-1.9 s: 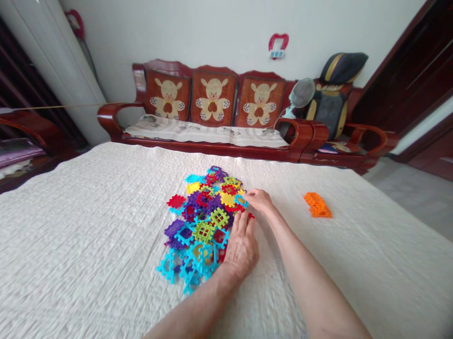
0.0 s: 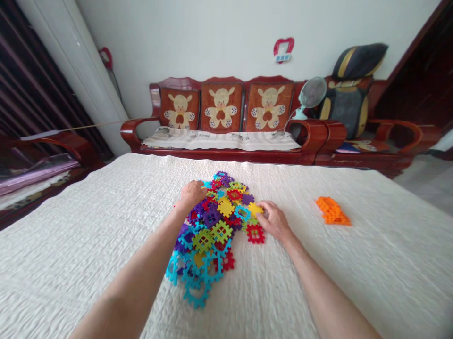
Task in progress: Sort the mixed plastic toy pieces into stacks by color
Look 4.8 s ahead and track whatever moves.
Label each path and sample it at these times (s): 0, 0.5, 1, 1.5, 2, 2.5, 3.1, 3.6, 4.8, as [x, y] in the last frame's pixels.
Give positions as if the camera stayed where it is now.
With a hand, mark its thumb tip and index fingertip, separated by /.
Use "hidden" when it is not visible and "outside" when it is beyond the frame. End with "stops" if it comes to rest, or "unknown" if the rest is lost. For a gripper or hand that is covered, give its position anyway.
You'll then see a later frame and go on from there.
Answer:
solid yellow square piece: [201, 192] [202, 189] [275, 258] stops
left hand: [207, 190]/[205, 189] [202, 185]/[203, 183] [210, 188]/[211, 189] [207, 193]/[205, 193] [204, 189]/[200, 192] [222, 191]/[221, 194] [209, 220]/[211, 210] [217, 239]/[219, 224] [215, 230]/[212, 230]
right hand: [260, 213]/[256, 207] [261, 211]/[257, 207] [268, 202]/[265, 202] [266, 203]/[263, 204] [265, 203]/[263, 204] [271, 202]/[270, 202] [279, 243]/[275, 237] [280, 242]/[276, 240] [281, 243]/[276, 242]

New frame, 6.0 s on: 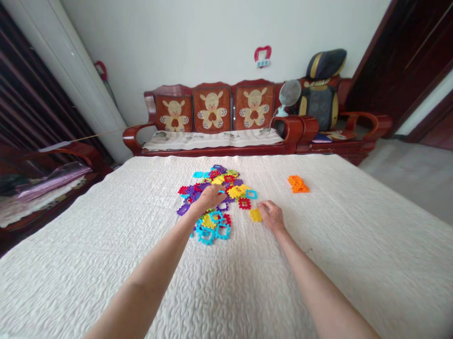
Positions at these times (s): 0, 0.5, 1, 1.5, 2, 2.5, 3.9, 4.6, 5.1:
solid yellow square piece: [256, 216] [256, 216] [256, 216] [256, 216] [256, 216] [257, 209] [306, 200] stops
right hand: [260, 204]/[258, 206] [260, 204]/[258, 206] [260, 204]/[258, 207] [261, 203]/[258, 205] [262, 203]/[259, 204] [259, 210]/[253, 204] [307, 206]/[306, 195] [304, 202]/[310, 193] [298, 200]/[299, 192]

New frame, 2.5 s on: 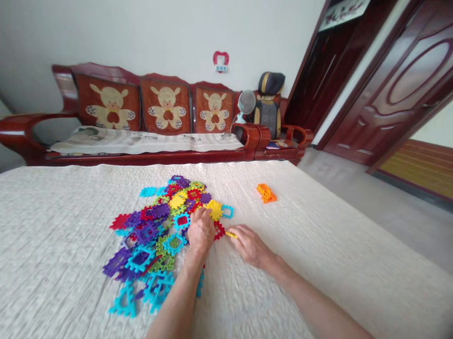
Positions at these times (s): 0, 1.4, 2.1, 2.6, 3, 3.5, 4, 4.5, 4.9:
solid yellow square piece: [231, 234] [274, 210] [276, 209] [275, 210] [278, 211] [278, 211] [278, 211] [278, 211] hidden
solid yellow square piece: [213, 210] [213, 210] [213, 210] [213, 210] [213, 210] [216, 210] [244, 216] [254, 220] [279, 209]
left hand: [207, 217]/[212, 211] [240, 262]/[248, 261] [240, 256]/[247, 256] [233, 255]/[235, 248] [228, 252]/[230, 241] [226, 248]/[230, 244] [225, 246]/[226, 235] [226, 232]/[226, 233] [226, 232]/[226, 232]
right hand: [234, 235]/[226, 228] [277, 217]/[274, 205] [274, 213]/[277, 203] [270, 213]/[269, 203] [218, 212]/[218, 205] [213, 214]/[213, 205] [240, 218]/[240, 208] [252, 223]/[250, 212] [276, 210]/[278, 205]

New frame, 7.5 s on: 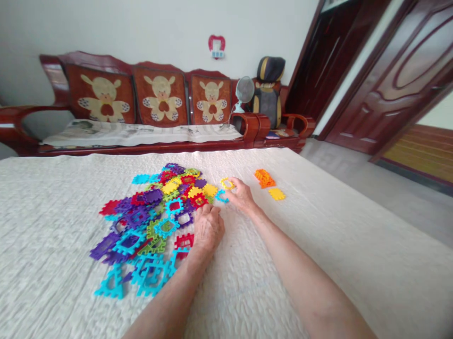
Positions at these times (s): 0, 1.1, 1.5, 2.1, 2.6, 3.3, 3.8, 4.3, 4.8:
solid yellow square piece: [210, 190] [210, 190] [210, 190] [209, 190] [242, 194] [275, 184] [276, 188] stops
yellow open frame piece: [228, 184] [276, 192] [277, 193] [277, 193] [277, 193] hidden hidden hidden hidden
left hand: [216, 215]/[221, 214] [216, 215]/[221, 214] [215, 214]/[219, 210] [215, 215]/[219, 210] [216, 215]/[220, 210] [216, 214]/[219, 211] [216, 215]/[220, 211] [211, 213]/[216, 204] [198, 206]/[198, 197]
right hand: [228, 191]/[227, 180] [274, 195]/[278, 187] [236, 194]/[231, 185] [213, 197]/[204, 189] [241, 199]/[236, 186] [269, 188]/[275, 179] [272, 191]/[279, 182] [234, 191]/[229, 185] [193, 176]/[193, 167]

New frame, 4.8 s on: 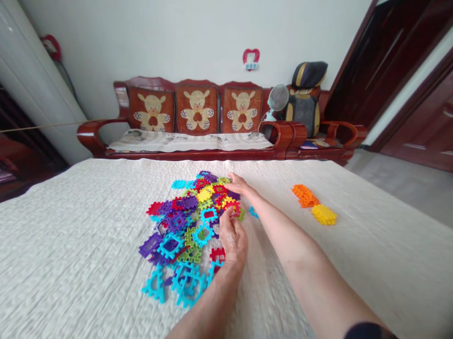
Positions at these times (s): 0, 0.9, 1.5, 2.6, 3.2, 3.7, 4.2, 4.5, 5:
yellow open frame piece: hidden [253, 199] [259, 209] [325, 213] [329, 214] stops
yellow open frame piece: hidden hidden hidden hidden hidden hidden [265, 205] [277, 209] [276, 221]
solid purple square piece: [234, 194] [257, 208] hidden [259, 215] stops
lime green open frame piece: [224, 181] [253, 195] [247, 201] stops
right hand: [226, 186]/[225, 177] [259, 197]/[255, 200] [261, 202]/[256, 190] [321, 208]/[327, 201] [284, 214]/[280, 202] [254, 221]/[245, 206] [267, 210]/[264, 195] [282, 205]/[276, 198] [279, 229]/[270, 210]

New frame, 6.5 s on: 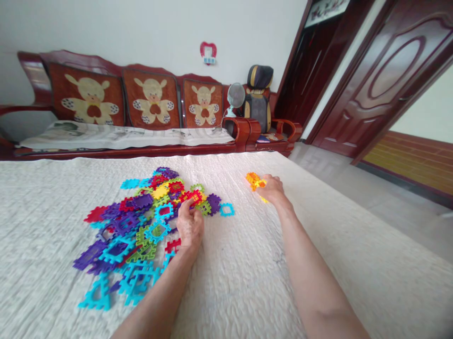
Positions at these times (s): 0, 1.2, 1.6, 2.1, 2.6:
yellow open frame piece: [260, 184] [268, 192] stops
solid yellow square piece: [197, 196] [201, 198] [210, 199] [223, 220] [238, 226]
red four-pane window piece: [193, 197] [190, 199] [200, 200] [205, 218] [205, 218]
left hand: [194, 211]/[193, 200] [196, 211]/[200, 200] [191, 194]/[190, 186] [194, 203]/[197, 199] [205, 249]/[210, 237]
right hand: [256, 188]/[262, 179] [201, 203]/[201, 195] [211, 204]/[205, 189] [228, 223]/[218, 206] [237, 228]/[229, 209]

